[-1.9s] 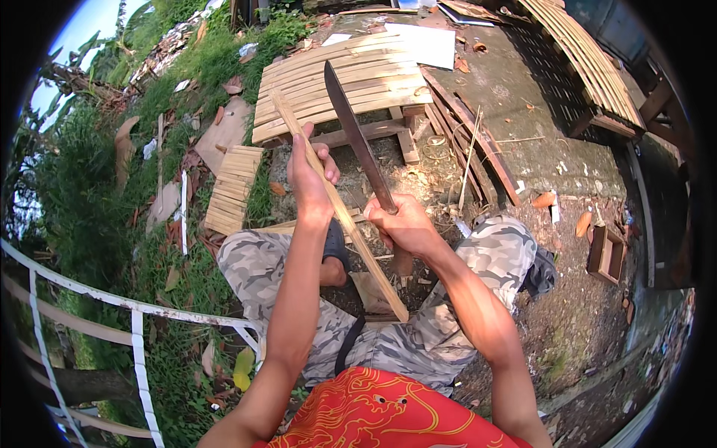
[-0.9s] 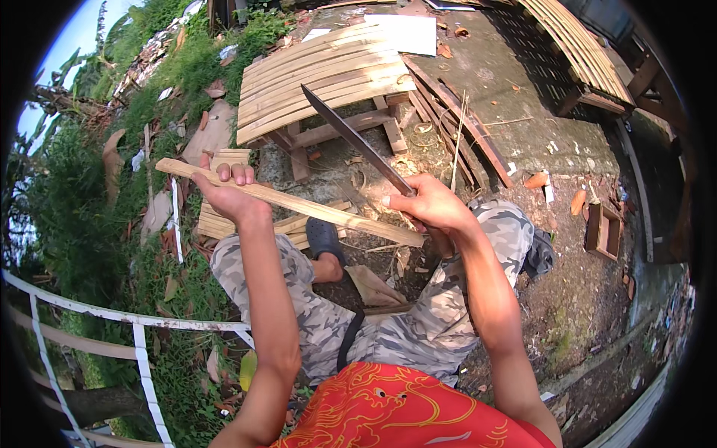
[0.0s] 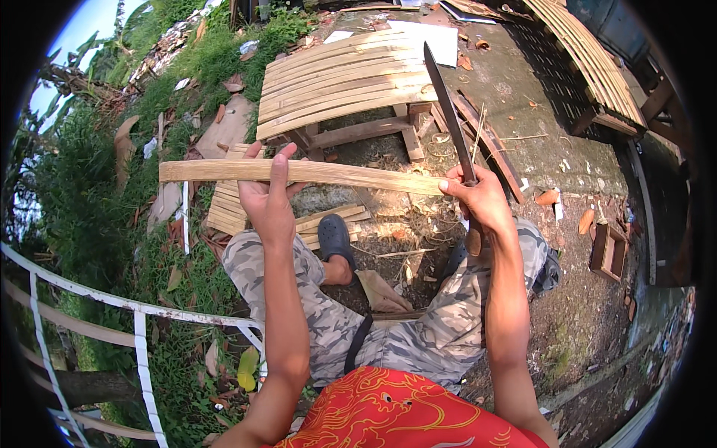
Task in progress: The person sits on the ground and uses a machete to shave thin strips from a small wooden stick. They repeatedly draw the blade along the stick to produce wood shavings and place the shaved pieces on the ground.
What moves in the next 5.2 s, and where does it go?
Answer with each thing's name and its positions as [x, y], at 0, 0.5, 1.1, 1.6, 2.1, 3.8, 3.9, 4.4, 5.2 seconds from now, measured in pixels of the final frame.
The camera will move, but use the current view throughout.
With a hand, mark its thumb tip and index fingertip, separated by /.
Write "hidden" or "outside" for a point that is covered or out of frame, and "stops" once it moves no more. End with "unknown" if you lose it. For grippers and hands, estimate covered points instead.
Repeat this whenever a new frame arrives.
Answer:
machete: [454, 129] [472, 123] [489, 117] [488, 137] [454, 167] [366, 221] [358, 218] [361, 209] [378, 204]
bamboo slat: [305, 171] [305, 174] [296, 182] [297, 180] [331, 188] [360, 230] [362, 226] [359, 218] [356, 220]
left hand: [276, 155]/[263, 145] [318, 166]/[256, 155] [285, 175]/[271, 167] [205, 189]/[208, 157] [280, 191]/[302, 186] [348, 248]/[355, 250] [350, 247]/[354, 238] [342, 237]/[350, 233] [348, 231]/[356, 229]
right hand: [443, 186]/[450, 184] [450, 177]/[457, 168] [453, 169]/[460, 157] [457, 168]/[461, 158] [447, 190]/[446, 198] [376, 250]/[381, 254] [377, 247]/[382, 251] [374, 236]/[379, 243] [385, 238]/[390, 249]

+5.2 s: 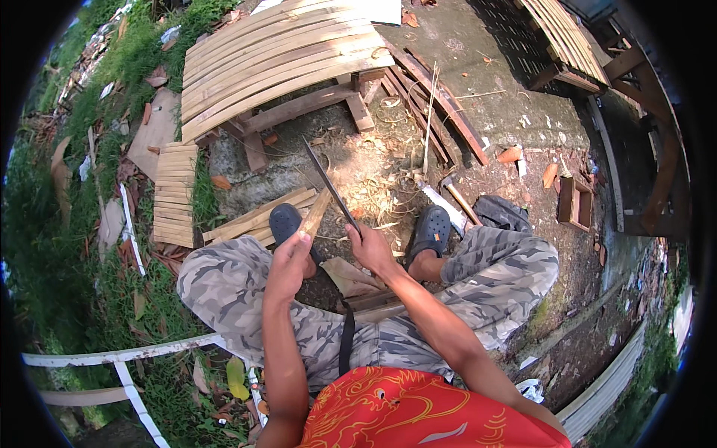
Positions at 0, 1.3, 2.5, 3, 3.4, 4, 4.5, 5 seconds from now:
machete: [333, 190] [316, 202] [319, 201] [301, 214] [314, 200] [325, 186] [323, 199] [309, 185]
bamboo slat: [314, 217] [313, 212] [314, 214] [313, 213] [316, 207] [311, 207] stops
left hand: [307, 233]/[315, 226] [296, 237]/[306, 232] [305, 234]/[311, 223] [297, 237]/[307, 232] [298, 233]/[308, 228] [291, 231]/[303, 226] [288, 230]/[297, 225] [280, 229]/[292, 224]
right hand: [348, 227]/[354, 237] [334, 235]/[340, 239] [337, 237]/[345, 239] [332, 236]/[338, 238] [335, 230]/[340, 233] [342, 224]/[346, 231] [336, 226]/[342, 235] [330, 223]/[335, 231]

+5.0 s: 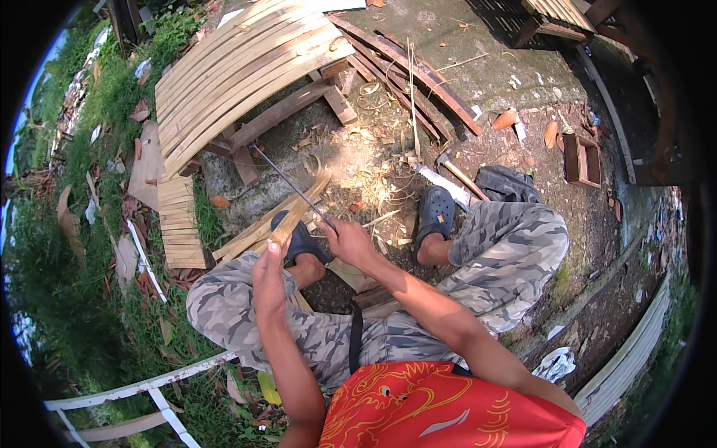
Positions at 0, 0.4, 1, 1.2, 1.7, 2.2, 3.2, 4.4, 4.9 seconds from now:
machete: [298, 192] [289, 213] [300, 183] [321, 197] [301, 189] [325, 186] [292, 212] [298, 213] [317, 193]
left hand: [271, 244]/[285, 235] [270, 245]/[283, 237] [274, 240]/[288, 230] [276, 238]/[288, 231] [268, 242]/[281, 234] [277, 243]/[288, 234] [267, 240]/[272, 225] [256, 238]/[263, 224] [257, 236]/[263, 223]
right hand: [325, 226]/[333, 232] [323, 232]/[331, 237] [329, 215]/[336, 221] [335, 220]/[344, 227] [328, 214]/[334, 220] [332, 213]/[338, 221] [329, 225]/[339, 229] [344, 224]/[349, 224] [331, 218]/[342, 223]

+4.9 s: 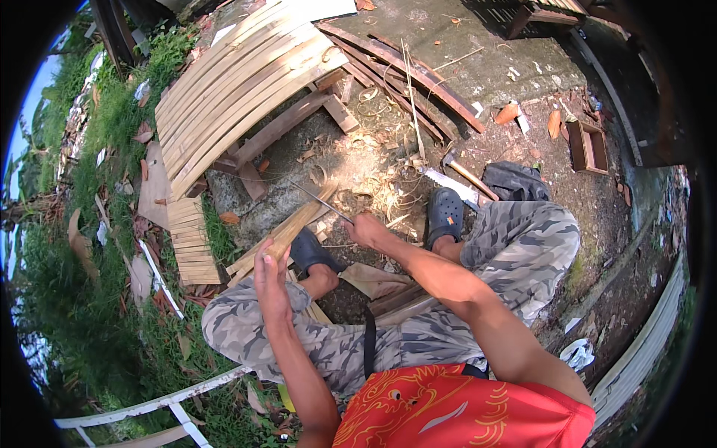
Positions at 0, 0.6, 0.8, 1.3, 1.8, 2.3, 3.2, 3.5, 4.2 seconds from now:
machete: [325, 204] [336, 198] [315, 211] [357, 198] [348, 205] [356, 199] [346, 178] [345, 182] [326, 205]
bamboo slat: [295, 222] [301, 222] [301, 221] [297, 218] [286, 225] [289, 179] [285, 197] [287, 213] [280, 220]
left hand: [267, 253]/[273, 239] [281, 238]/[286, 225] [278, 242]/[284, 229] [261, 248]/[267, 233] [247, 260]/[257, 255] [241, 186]/[250, 198] [241, 210]/[254, 219] [243, 235]/[258, 242] [239, 242]/[256, 254]
right hand: [340, 228]/[352, 232] [349, 220]/[361, 226] [345, 220]/[355, 224] [372, 220]/[380, 222] [366, 231]/[376, 233] [365, 224]/[374, 224] [365, 206]/[369, 206] [366, 210]/[369, 211] [352, 221]/[356, 219]

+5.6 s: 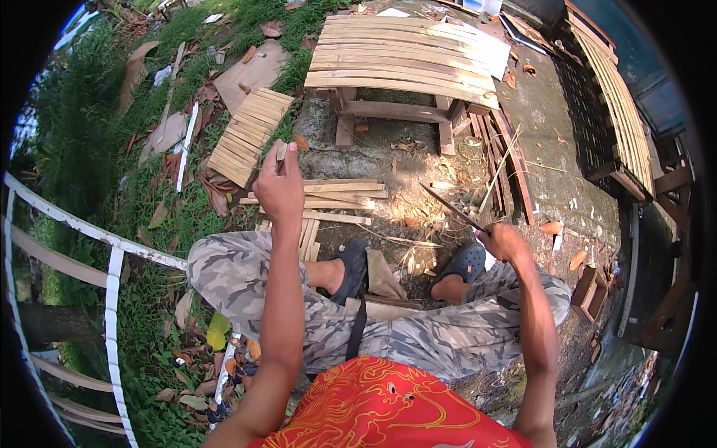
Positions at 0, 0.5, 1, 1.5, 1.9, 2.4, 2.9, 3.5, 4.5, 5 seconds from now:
machete: [457, 212] [443, 230] [439, 233] [442, 252] [444, 256] [448, 254] [450, 248] [461, 256] hidden hidden
bamboo slat: [282, 155] [316, 176] stops
bamboo slat: [319, 216] [319, 216] [319, 216] [319, 216] [319, 216] [325, 203] [336, 196] [332, 162] [430, 167] [428, 164]
left hand: [296, 150]/[284, 146] [364, 239]/[352, 233] [344, 225]/[342, 231] [325, 216]/[328, 224] [328, 215]/[328, 221] [334, 207]/[332, 211] [342, 191]/[342, 197] [350, 167]/[343, 167] [412, 145]/[411, 139] [407, 133]/[410, 136]
right hand: [479, 231]/[488, 238] [466, 243]/[481, 246] [463, 249]/[475, 251] [456, 263]/[467, 265] [460, 270]/[471, 270] [458, 263]/[470, 266] [459, 259]/[471, 261] [468, 263]/[471, 262] [467, 266]/[468, 264] [466, 269]/[469, 266]

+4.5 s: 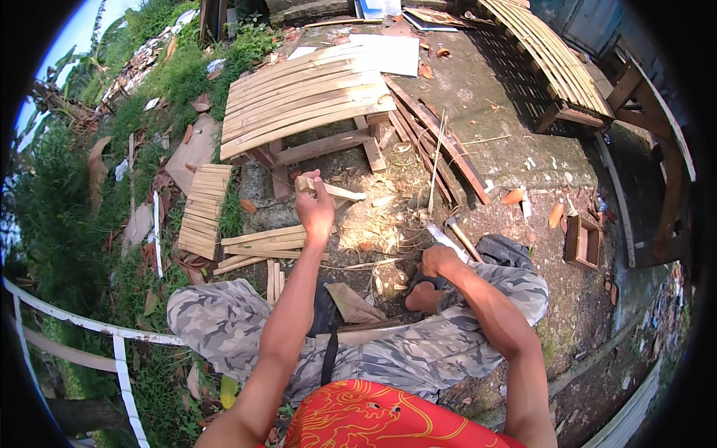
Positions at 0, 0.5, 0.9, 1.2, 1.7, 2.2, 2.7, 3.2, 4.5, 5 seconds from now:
machete: hidden hidden hidden hidden hidden [381, 210] [376, 207] [379, 213] [384, 211] [381, 226]
left hand: [318, 176]/[317, 171] [302, 169]/[309, 169] [303, 152]/[319, 163] [302, 152]/[314, 167] [321, 152]/[331, 161] [307, 153]/[319, 160] [308, 148]/[315, 159] [296, 162]/[297, 164] [302, 161]/[306, 163] [309, 159]/[310, 160]
right hand: [427, 267]/[429, 263] [429, 269]/[432, 265] [432, 268]/[434, 266] [437, 271]/[436, 269] [434, 266]/[436, 264] [387, 239]/[395, 234] [383, 236]/[389, 235] [384, 236]/[392, 235] [388, 238]/[394, 246] [385, 248]/[388, 257]

